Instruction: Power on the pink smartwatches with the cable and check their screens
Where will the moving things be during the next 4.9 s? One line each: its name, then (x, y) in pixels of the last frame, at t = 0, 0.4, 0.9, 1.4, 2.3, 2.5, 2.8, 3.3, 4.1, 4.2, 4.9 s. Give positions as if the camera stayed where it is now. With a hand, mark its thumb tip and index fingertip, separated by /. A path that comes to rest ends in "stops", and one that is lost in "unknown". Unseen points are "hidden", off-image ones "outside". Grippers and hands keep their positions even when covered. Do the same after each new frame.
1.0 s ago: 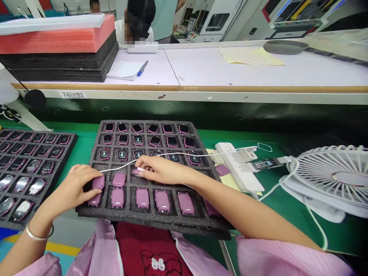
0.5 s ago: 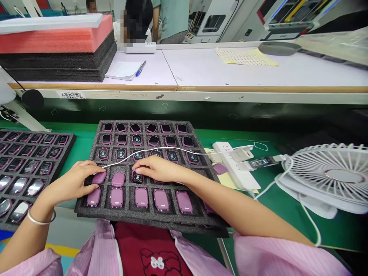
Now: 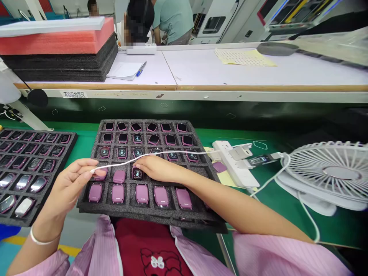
white charging cable: (164, 152) (165, 155) (172, 143) (172, 140) (176, 135) (178, 135) (177, 139) (186, 140) (172, 138) (172, 136) (174, 146)
white charging cable: (263, 186) (266, 191) (274, 201) (298, 229) (277, 232) (276, 233) (275, 232) (293, 234) (287, 216) (287, 216) (294, 234)
pink smartwatch: (161, 196) (161, 196) (161, 196) (162, 198) (163, 197) (166, 196) (168, 204) stops
pink smartwatch: (183, 198) (183, 198) (183, 198) (183, 198) (183, 198) (183, 198) (183, 198) (183, 197) (186, 199) (186, 198) (185, 205)
left hand: (92, 170)/(95, 163) (100, 183)/(104, 184) (169, 205)/(172, 205) (160, 198)/(164, 196) (167, 189)/(169, 190) (169, 199)/(171, 194) (172, 212)/(173, 209) (141, 179)/(138, 180) (145, 192)/(146, 188) (145, 188)/(145, 183) (150, 210)/(150, 214)
right hand: (134, 165)/(137, 174) (147, 162)/(141, 164) (228, 206)/(212, 203) (217, 205)/(205, 199) (218, 192)/(204, 197) (216, 192)/(201, 196) (216, 188)/(206, 191) (187, 204)/(182, 199) (191, 191)/(178, 193) (189, 193)/(178, 194) (193, 213)/(190, 217)

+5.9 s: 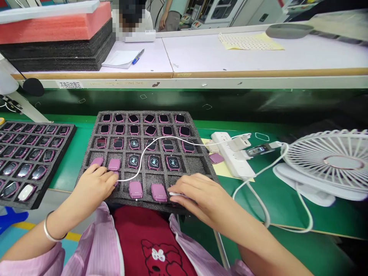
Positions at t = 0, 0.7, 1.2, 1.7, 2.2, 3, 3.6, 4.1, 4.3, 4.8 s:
white charging cable: (161, 138) (162, 135) (165, 144) (166, 155) (165, 148) (164, 155) (166, 170) stops
white charging cable: (265, 212) (266, 207) (261, 205) (256, 192) (260, 230) (259, 229) (255, 164) hidden hidden hidden
pink smartwatch: (97, 162) (97, 162) (97, 162) (97, 162) (97, 162) (97, 162) (97, 162) (97, 163) (94, 159) (86, 146)
pink smartwatch: (114, 164) (114, 164) (114, 164) (114, 164) (114, 164) (114, 164) (114, 168) (115, 167) (115, 165) (114, 148)
left hand: (112, 181)/(115, 180) (111, 177)/(119, 176) (105, 189)/(108, 190) (93, 183)/(96, 179) (87, 178)/(94, 172) (107, 207)/(119, 207) (104, 165)/(91, 167) (100, 165)/(95, 165) (98, 162)/(94, 162) (90, 148)/(95, 151)
right hand: (173, 194)/(171, 195) (181, 186)/(177, 188) (181, 187)/(177, 189) (191, 182)/(187, 184) (233, 176)/(231, 181) (217, 171)/(212, 167) (122, 174)/(112, 167) (121, 169)/(112, 170) (122, 168)/(113, 166) (114, 152)/(114, 153)

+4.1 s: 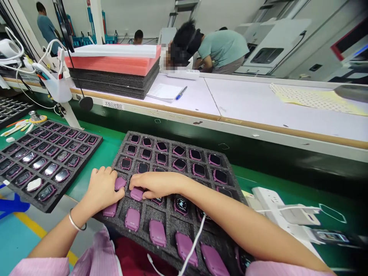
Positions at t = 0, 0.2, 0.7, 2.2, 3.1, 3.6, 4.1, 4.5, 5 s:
pink smartwatch: (120, 183) (120, 179) (121, 167) (123, 168) (124, 170) stops
pink smartwatch: (137, 193) (137, 191) (143, 175) (148, 171) stops
left hand: (120, 185)/(115, 183) (120, 181)/(116, 180) (122, 169)/(123, 171) (124, 168)/(124, 171) (125, 172)/(122, 173) stops
right hand: (143, 198)/(133, 196) (143, 197)/(136, 191) (145, 181)/(140, 178) (149, 176)/(141, 172) (151, 174)/(143, 174) (150, 174)/(143, 174) (149, 177)/(142, 175) stops

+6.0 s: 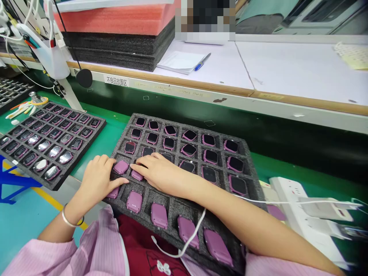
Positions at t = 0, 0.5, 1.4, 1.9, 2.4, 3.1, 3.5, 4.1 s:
pink smartwatch: (113, 192) (109, 189) (108, 189) (106, 173) (109, 174) stops
pink smartwatch: (135, 202) (133, 204) (133, 204) (144, 166) (143, 170) (146, 167) (146, 167) (144, 170)
left hand: (125, 180)/(114, 167) (110, 193)/(104, 189) (108, 191)/(103, 189) (105, 174)/(113, 173) (108, 176)/(116, 174) (105, 177)/(115, 175) (106, 176)/(116, 174) (106, 174)/(115, 172)
right hand: (143, 175)/(132, 171) (139, 207)/(128, 204) (137, 212)/(132, 202) (150, 169)/(140, 170) (148, 172)/(138, 171) (151, 167)/(139, 171) (151, 168)/(140, 170) (150, 172)/(138, 171)

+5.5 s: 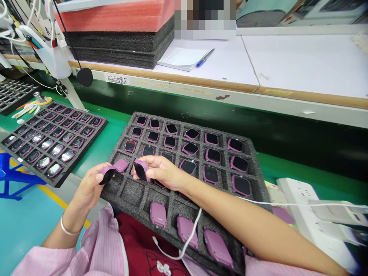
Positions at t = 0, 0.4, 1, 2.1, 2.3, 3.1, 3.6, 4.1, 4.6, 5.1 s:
pink smartwatch: (107, 175) (110, 177) (112, 189) (110, 188) stops
pink smartwatch: (141, 169) (140, 173) (132, 194) stops
pink smartwatch: (158, 214) (158, 214) (158, 214) (161, 217) (164, 219) (163, 217) (174, 210) (168, 207) (179, 216) (176, 197)
pink smartwatch: (187, 231) (187, 231) (187, 231) (192, 236) (194, 236) (195, 236) (197, 231) (193, 224) (220, 227) (250, 206)
left hand: (106, 174)/(113, 175) (111, 181)/(112, 183) (120, 183)/(109, 173) (161, 234)/(149, 215) (174, 234)/(149, 207) (155, 216)/(148, 209) (165, 209)/(160, 201) (163, 204)/(157, 198) (171, 215)/(162, 209) (165, 186)/(162, 198)
right hand: (145, 174)/(134, 170) (141, 182)/(134, 175) (145, 176)/(132, 172) (176, 214)/(180, 219) (200, 244)/(201, 247) (192, 236)/(183, 230) (195, 236)/(184, 226) (187, 224)/(178, 215) (205, 235)/(199, 216) (246, 223)/(205, 198)

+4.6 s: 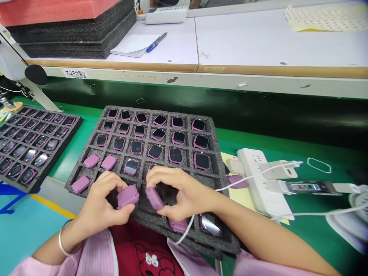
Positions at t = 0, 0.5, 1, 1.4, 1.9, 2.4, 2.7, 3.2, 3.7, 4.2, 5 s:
pink smartwatch: (128, 196) (119, 179) (120, 180) (121, 181) (122, 182) (123, 184) (124, 191) (126, 196) stops
pink smartwatch: (154, 199) (166, 174) (164, 178) (163, 180) (163, 182) (162, 183) (159, 192) (148, 207) (152, 198) (154, 200) (147, 201)
pink smartwatch: (178, 225) (178, 225) (178, 225) (178, 225) (178, 225) (178, 225) (178, 225) (178, 225) (176, 218) (178, 221) (174, 181)
left hand: (130, 197)/(124, 194) (116, 172)/(120, 184) (119, 173)/(123, 187) (119, 174)/(123, 186) (120, 175)/(125, 187) (121, 179)/(127, 188) (130, 194)/(124, 191) (127, 196)/(118, 197) (159, 229)/(153, 212) (168, 223)/(154, 221) (75, 148)/(73, 150)
right hand: (156, 209)/(151, 194) (174, 191)/(157, 177) (170, 194)/(157, 180) (170, 198)/(155, 180) (170, 199)/(155, 181) (171, 201)/(154, 181) (159, 209)/(154, 190) (150, 201)/(151, 203) (185, 216)/(181, 219) (183, 219)/(175, 223) (178, 199)/(167, 176)

